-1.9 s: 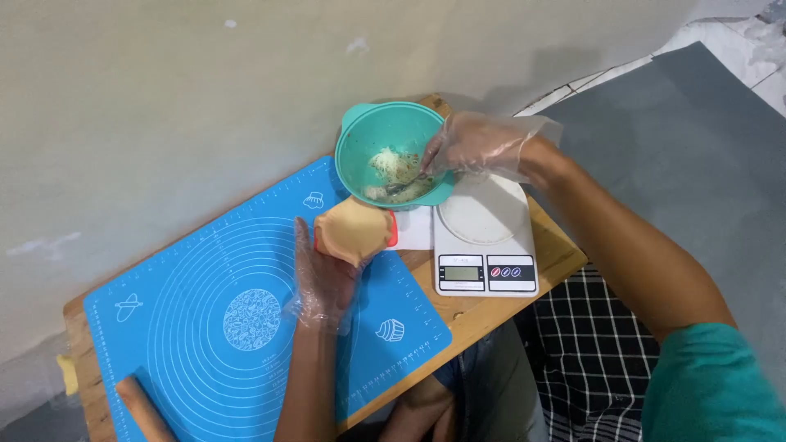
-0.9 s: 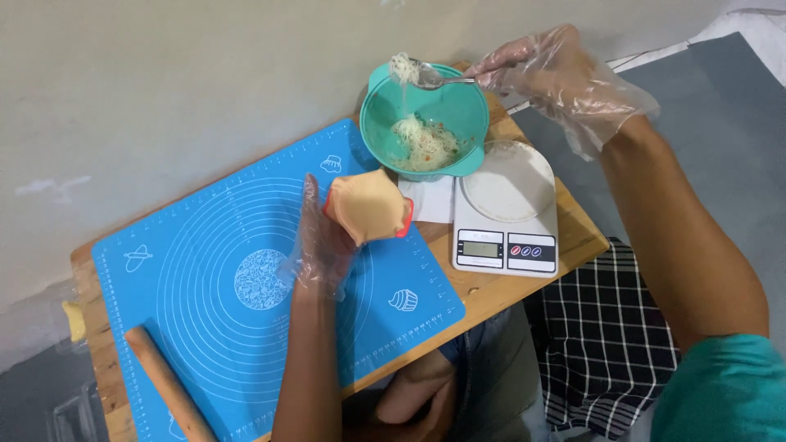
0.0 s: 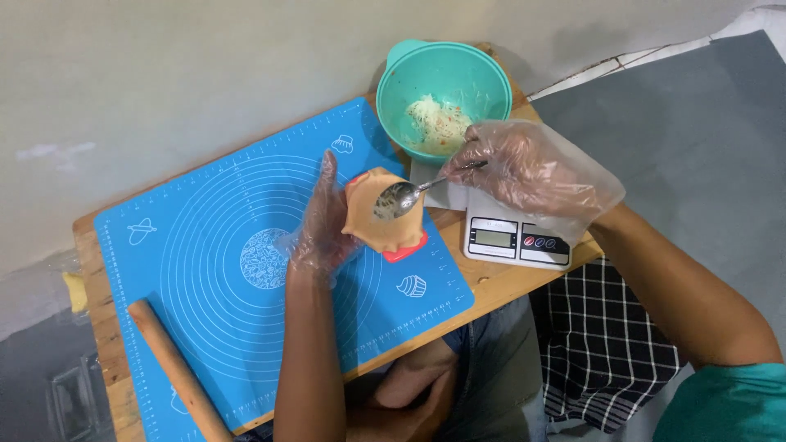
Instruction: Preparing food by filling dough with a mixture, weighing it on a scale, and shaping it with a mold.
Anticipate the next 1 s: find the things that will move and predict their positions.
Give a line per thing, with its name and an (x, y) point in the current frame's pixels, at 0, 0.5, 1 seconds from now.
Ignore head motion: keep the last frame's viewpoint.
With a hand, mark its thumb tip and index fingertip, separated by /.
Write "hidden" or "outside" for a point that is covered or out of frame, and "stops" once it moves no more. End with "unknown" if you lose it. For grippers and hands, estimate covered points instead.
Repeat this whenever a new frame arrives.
metal spoon: (418, 189) (416, 195) (438, 135)
left hand: (316, 156)/(368, 174) (325, 158)/(385, 180) (328, 159)/(383, 190)
right hand: (453, 181)/(450, 172) (473, 195)/(451, 176) (490, 130)/(489, 126)

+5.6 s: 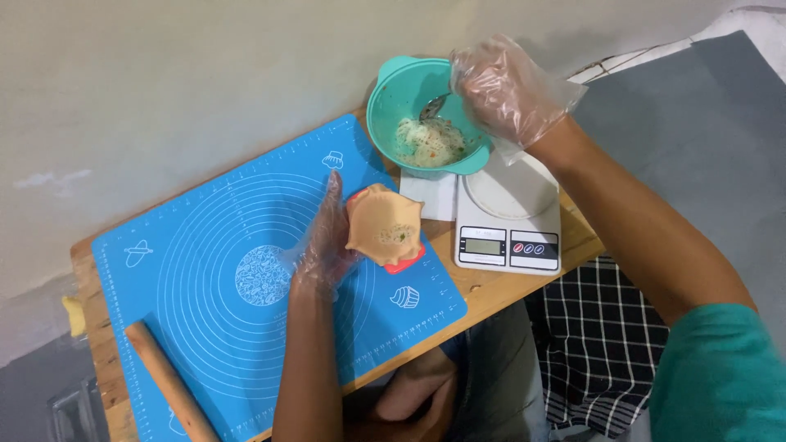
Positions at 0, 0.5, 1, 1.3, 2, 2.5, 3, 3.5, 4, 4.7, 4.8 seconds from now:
metal spoon: (437, 103) (423, 116) (417, 145) (432, 158) (429, 166) (435, 167) (439, 167) (437, 164) (427, 149) (436, 174) (437, 173)
teal bowl of filling: (430, 115) (430, 115) (431, 119) (427, 127) (422, 130) stops
left hand: (330, 178)/(375, 192) (329, 182)/(370, 192) (330, 173)/(377, 197) (339, 176)/(381, 200) (346, 177)/(368, 189) (343, 175)/(379, 186) (338, 173)/(374, 188) (340, 177)/(379, 192) stops
right hand: (491, 52)/(475, 52) (444, 93)/(434, 89) (424, 118)/(441, 142) (445, 134)/(464, 151) (455, 151)/(458, 155) (464, 150)/(475, 159) (458, 152)/(454, 151) (472, 143)/(455, 144) (450, 136)/(461, 152) (460, 161)/(475, 174) (458, 164)/(472, 176)

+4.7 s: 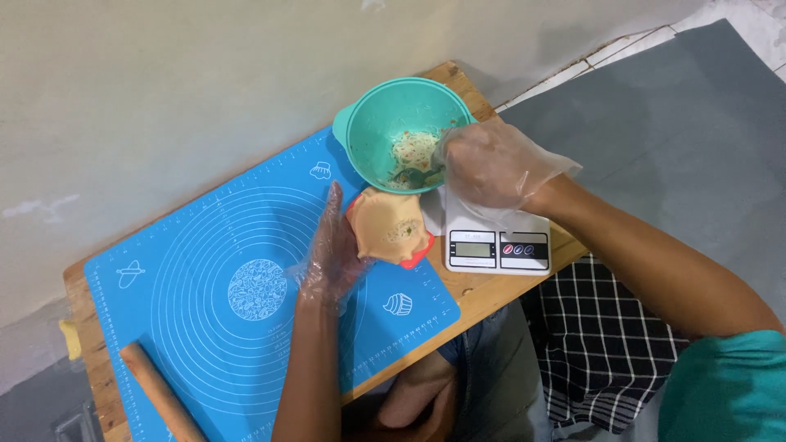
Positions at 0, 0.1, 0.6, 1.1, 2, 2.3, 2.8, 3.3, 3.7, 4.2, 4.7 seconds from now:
metal spoon: (426, 174) (427, 173) (426, 173) (427, 173) (429, 166) (435, 139) (424, 171) (417, 219) (412, 225) (421, 222) (422, 221)
left hand: (332, 182)/(375, 192) (332, 183)/(374, 193) (329, 177)/(373, 188) (327, 176)/(369, 187) (329, 179)/(375, 186) (332, 177)/(378, 185) (342, 182)/(392, 200) (343, 186)/(381, 200) (341, 182)/(387, 207) (341, 183)/(389, 197) (341, 182)/(381, 194)
right hand: (449, 161)/(464, 173) (447, 164)/(461, 175) (457, 160)/(468, 172) (460, 159)/(462, 169) (458, 148)/(443, 156) (466, 133)/(454, 133) (470, 170)/(460, 163) (482, 229)/(458, 196) (476, 218)/(459, 210) (496, 217)/(465, 203) (485, 222)/(463, 210)

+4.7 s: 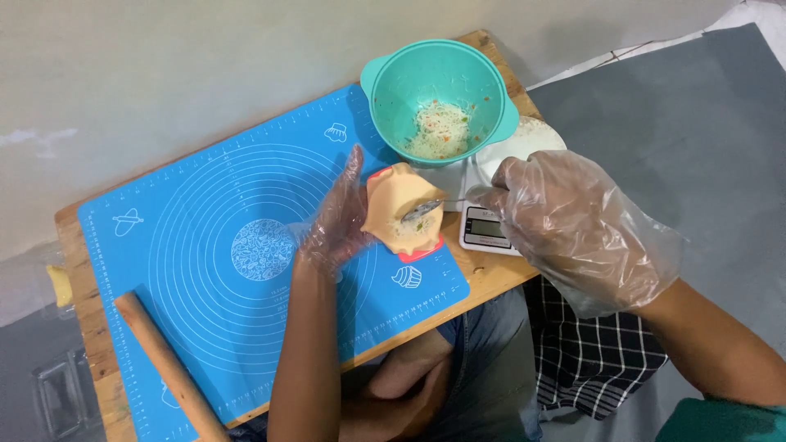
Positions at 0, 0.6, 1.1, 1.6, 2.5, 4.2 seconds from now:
metal spoon: (440, 203) (439, 206) (449, 214) (442, 209) (448, 195) (466, 108)
right hand: (505, 209)/(485, 195) (503, 202)/(482, 194) (531, 200)/(506, 193) (512, 215)/(488, 193) (538, 181)/(506, 173) (523, 122)/(520, 114)

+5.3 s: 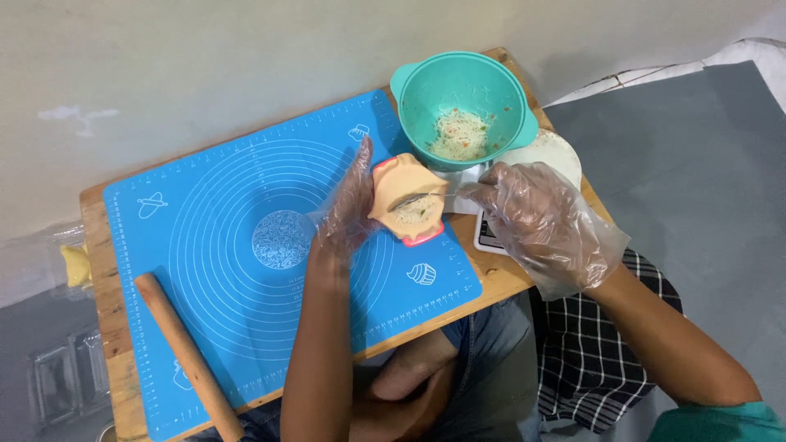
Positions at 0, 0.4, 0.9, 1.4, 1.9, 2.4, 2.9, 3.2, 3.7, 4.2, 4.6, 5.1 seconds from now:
metal spoon: (430, 194) (439, 189) (461, 167) (463, 170) (463, 175) (463, 177) (474, 110) (462, 131) (485, 146) stops
red dumpling mold lined with dough: (408, 199) (408, 199) (408, 197) (412, 194) (412, 195) (411, 193) (401, 185) (391, 178) (378, 174) (367, 251) (358, 299) (366, 335)
left hand: (360, 134)/(380, 155) (357, 133)/(385, 157) (365, 146)/(377, 151) (383, 169)/(373, 147) (377, 175)/(373, 152) (338, 134)/(378, 157) (357, 123)/(364, 146) (336, 124)/(361, 145) (333, 150)/(327, 136) (272, 241)/(335, 230) (284, 311)/(325, 293) (297, 363)/(333, 350)
right hand: (492, 202)/(469, 193) (506, 191)/(490, 189) (536, 183)/(508, 163) (528, 197)/(504, 168) (512, 202)/(510, 192) (523, 200)/(516, 189) (508, 120)/(511, 110) (504, 126)/(509, 124) (477, 241)/(478, 211) (433, 271)/(408, 262) (419, 305)/(401, 293) (424, 316)/(406, 305)

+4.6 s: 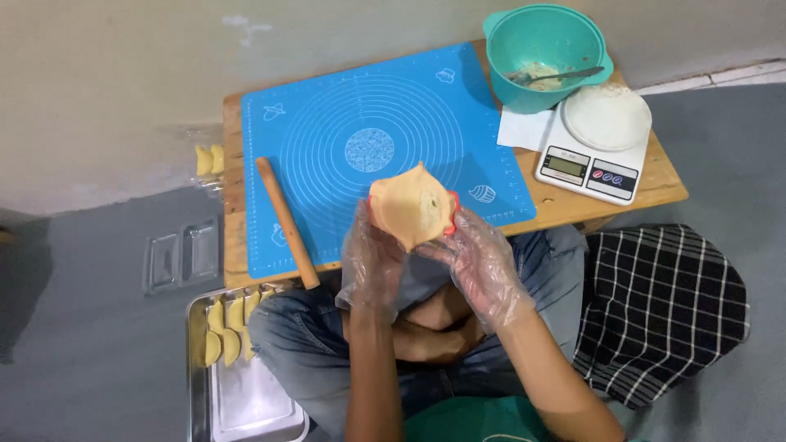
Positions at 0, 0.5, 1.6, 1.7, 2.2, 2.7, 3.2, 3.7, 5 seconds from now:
red dumpling mold lined with dough: (411, 207) (412, 229) (431, 247) (431, 243) (428, 242) (418, 230) (411, 228) stops
left hand: (351, 206)/(385, 204) (356, 227)/(384, 232) (397, 226)/(393, 225) (392, 221)/(393, 223) (368, 210)/(373, 220) (418, 220)/(411, 218) (407, 199)/(395, 196) (408, 202)/(382, 184) (394, 222)/(377, 214)
right hand: (461, 216)/(448, 208) (464, 226)/(450, 221) (482, 235)/(470, 232) (481, 235)/(469, 231) (480, 234)/(465, 228) (452, 229)/(442, 222) (442, 219)/(429, 214) stops

